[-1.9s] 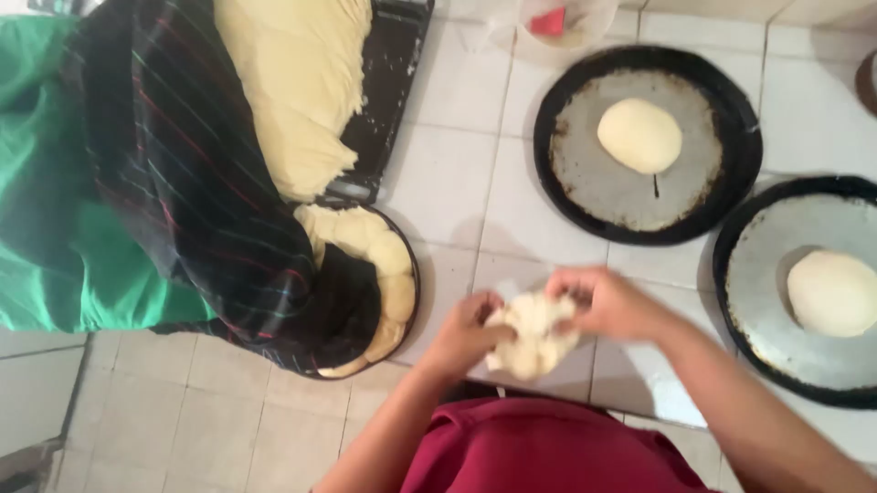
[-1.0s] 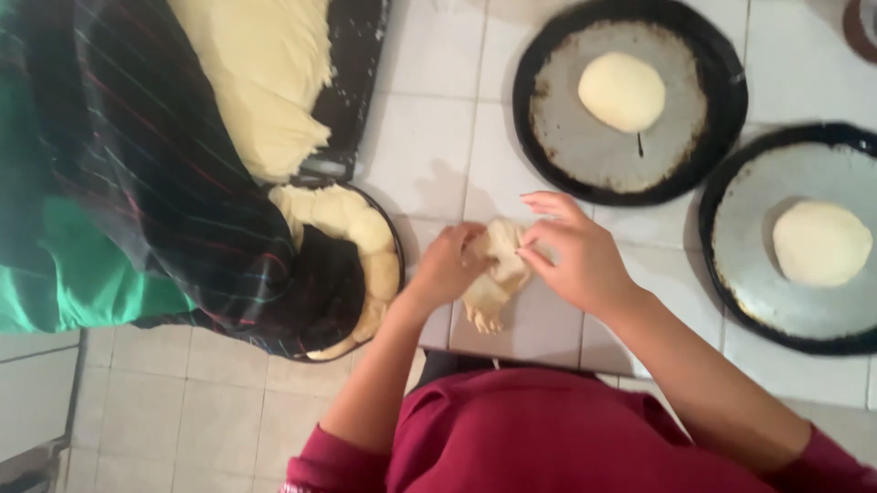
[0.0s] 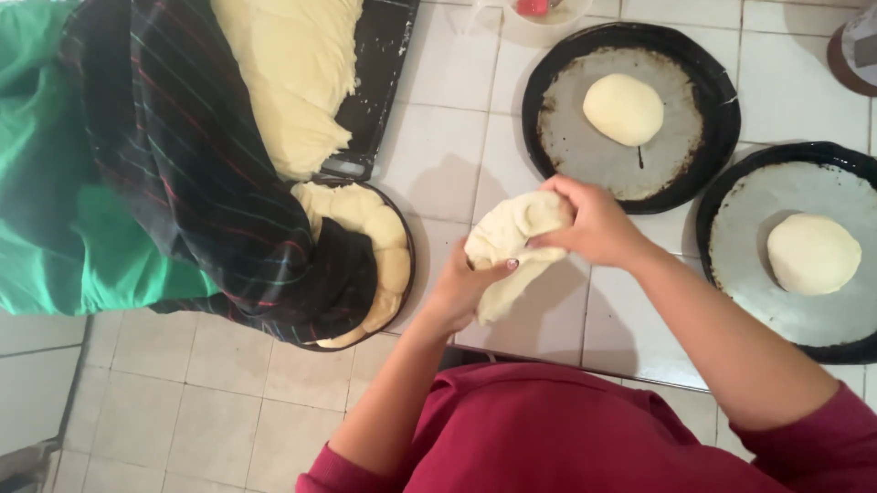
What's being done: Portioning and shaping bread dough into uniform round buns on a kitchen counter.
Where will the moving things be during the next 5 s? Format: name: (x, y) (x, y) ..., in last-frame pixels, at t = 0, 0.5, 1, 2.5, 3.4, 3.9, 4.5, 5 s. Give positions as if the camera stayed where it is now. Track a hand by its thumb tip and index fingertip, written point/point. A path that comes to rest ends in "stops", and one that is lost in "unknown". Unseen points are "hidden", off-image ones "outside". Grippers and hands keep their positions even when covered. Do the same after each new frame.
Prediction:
piece of pale bread dough: (518, 246) (483, 231) (521, 255) (525, 272) (514, 282) (524, 285) (526, 308) (525, 278)
left hand: (512, 261)/(502, 239) (477, 241)/(487, 223) (514, 296)/(495, 214) (529, 305)/(521, 296) (516, 312)/(514, 311) (517, 300)/(508, 257) (519, 343)/(512, 281) (519, 283)/(501, 235)
right hand: (532, 245)/(535, 207) (534, 314)/(529, 260) (510, 266)/(511, 224) (549, 266)/(559, 271) (527, 299)/(532, 301) (535, 284)/(522, 260) (517, 337)/(515, 276) (495, 314)/(502, 234)

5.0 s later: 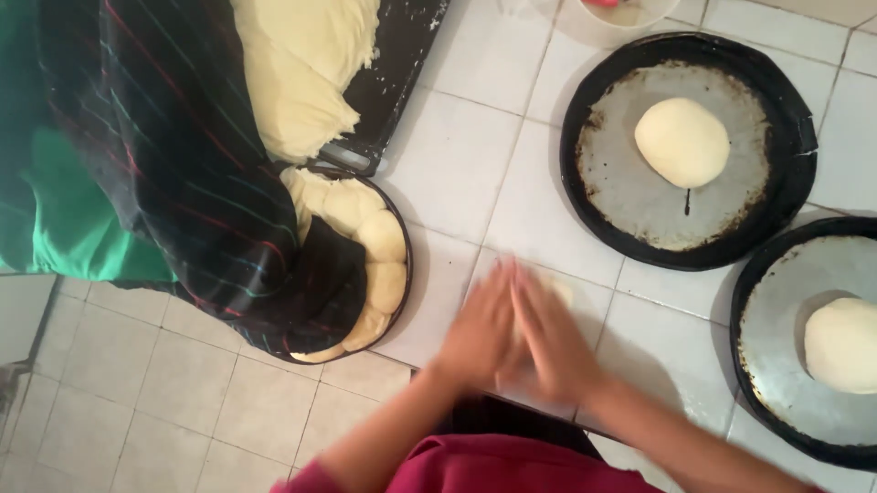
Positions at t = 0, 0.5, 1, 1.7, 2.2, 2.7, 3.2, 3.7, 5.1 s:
piece of pale bread dough: (532, 312) (530, 326) (517, 281) (522, 274) (525, 270) (525, 270) (525, 270) (525, 270) (526, 313)
red silicone pastry brush: (634, 11) (634, 11) (634, 11) outside outside outside (611, 22) stops
left hand: (527, 333)/(514, 275) (521, 350)/(518, 315) (471, 300)/(513, 286) (582, 281)/(545, 189) outside outside (516, 7)/outside (553, 97)/(554, 55) (517, 305)/(511, 301)
right hand: (496, 375)/(518, 285) (553, 348)/(546, 303) (518, 304)/(522, 262) outside outside outside (619, 86)/(648, 16) (675, 162)/(573, 84) (511, 328)/(513, 301)

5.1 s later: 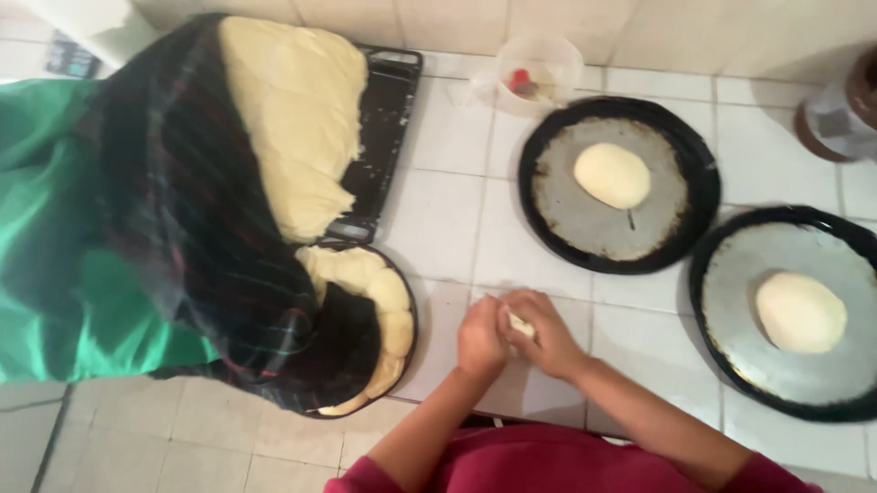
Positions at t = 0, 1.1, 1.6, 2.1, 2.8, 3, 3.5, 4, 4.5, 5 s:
piece of pale bread dough: (519, 325) (501, 343) (500, 344) (507, 305) (520, 298) (513, 320) (524, 316) (514, 310) (522, 312) (512, 302)
left hand: (509, 316)/(504, 314) (511, 365)/(512, 364) (492, 293)/(485, 306) (501, 274)/(481, 242) (536, 335)/(507, 322) (532, 357)/(508, 341) (519, 304)/(501, 281) (508, 341)/(515, 334) (492, 282)/(481, 290) (507, 246)/(496, 250)
right hand: (507, 330)/(504, 306) (522, 368)/(523, 350) (501, 300)/(504, 296) (512, 279)/(517, 258) (530, 266)/(522, 252) (515, 345)/(507, 326) (536, 294)/(534, 284) (529, 339)/(524, 337) (565, 289)/(568, 296) (520, 271)/(531, 276)

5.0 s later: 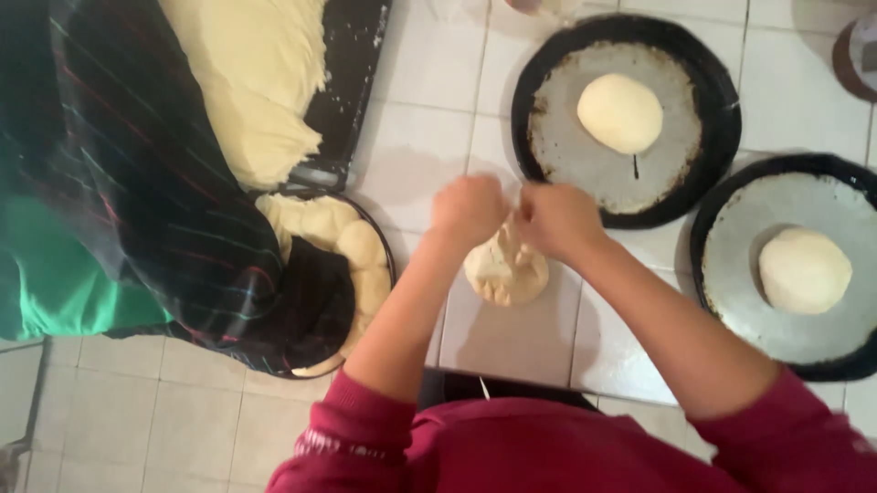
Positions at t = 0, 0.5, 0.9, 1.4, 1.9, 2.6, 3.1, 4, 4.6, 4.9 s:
piece of pale bread dough: (507, 264) (505, 300) (511, 328) (510, 332) (496, 229) (521, 290) (521, 331) (503, 241) (514, 276) (508, 329)
left hand: (503, 202)/(491, 206) (494, 300)/(492, 297) (509, 361)/(506, 367) (504, 355)/(501, 342) (478, 224)/(456, 198) (493, 302)/(453, 283) (515, 347)/(514, 335) (485, 281)/(485, 274) (488, 280)/(493, 263) (493, 367)/(478, 321)
right hand: (517, 231)/(528, 235) (510, 295)/(512, 287) (523, 368)/(527, 362) (523, 357)/(525, 352) (520, 211)/(523, 194) (505, 239)/(504, 235) (529, 339)/(527, 337) (505, 274)/(508, 274) (544, 285)/(531, 259) (551, 353)/(545, 321)

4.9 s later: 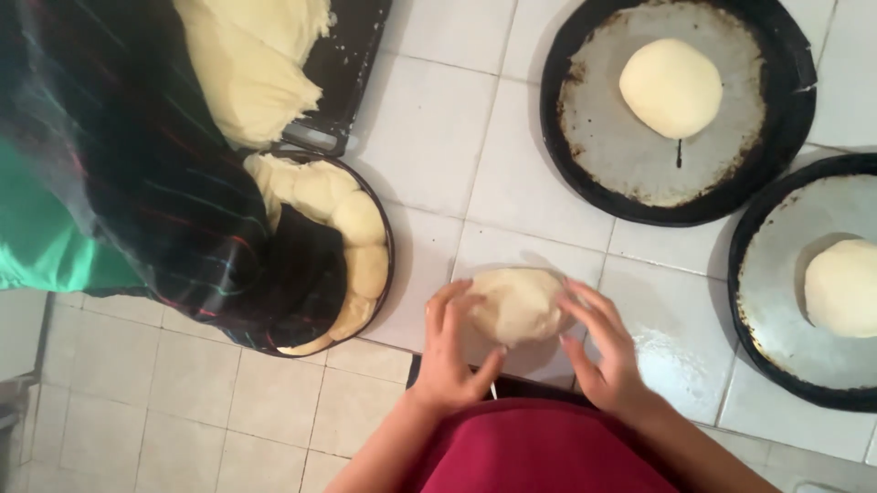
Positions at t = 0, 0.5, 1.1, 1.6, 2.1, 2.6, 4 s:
piece of pale bread dough: (517, 305) (521, 266) (423, 127) (423, 62) (529, 65) (529, 91) (443, 4)
left hand: (498, 345)/(485, 295) (478, 260)/(501, 244) (377, 106)/(394, 100) (373, 27)/(392, 20) (465, 70)/(482, 11) (445, 125)/(558, 35) outside
right hand: (561, 334)/(559, 300) (552, 244)/(549, 201) (496, 102)/(512, 55) (492, 10)/(466, 7) (630, 0)/outside (668, 199)/(625, 14) outside

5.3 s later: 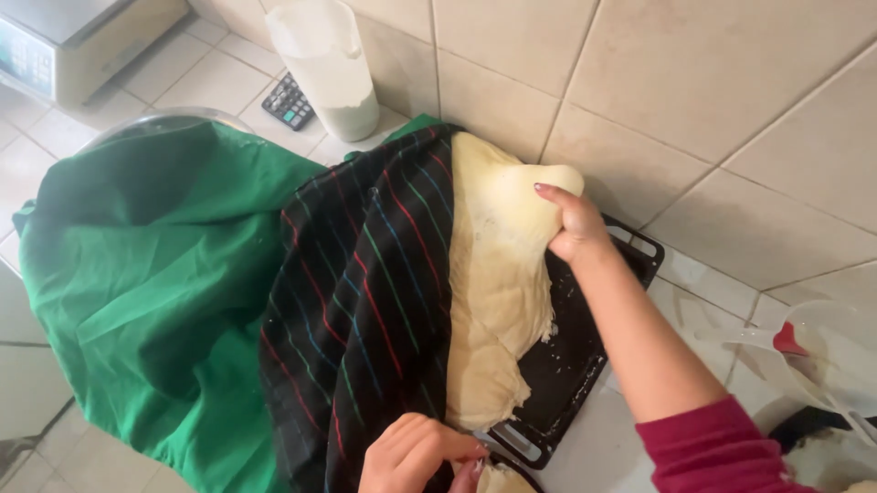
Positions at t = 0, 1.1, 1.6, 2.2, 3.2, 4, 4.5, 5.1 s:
piece of pale bread dough: (532, 200) (732, 155) hidden outside outside outside outside outside
left hand: (476, 459)/(470, 451) outside/(515, 477) outside outside outside outside outside outside
right hand: (538, 188)/(532, 177) (802, 116)/(846, 29) unknown

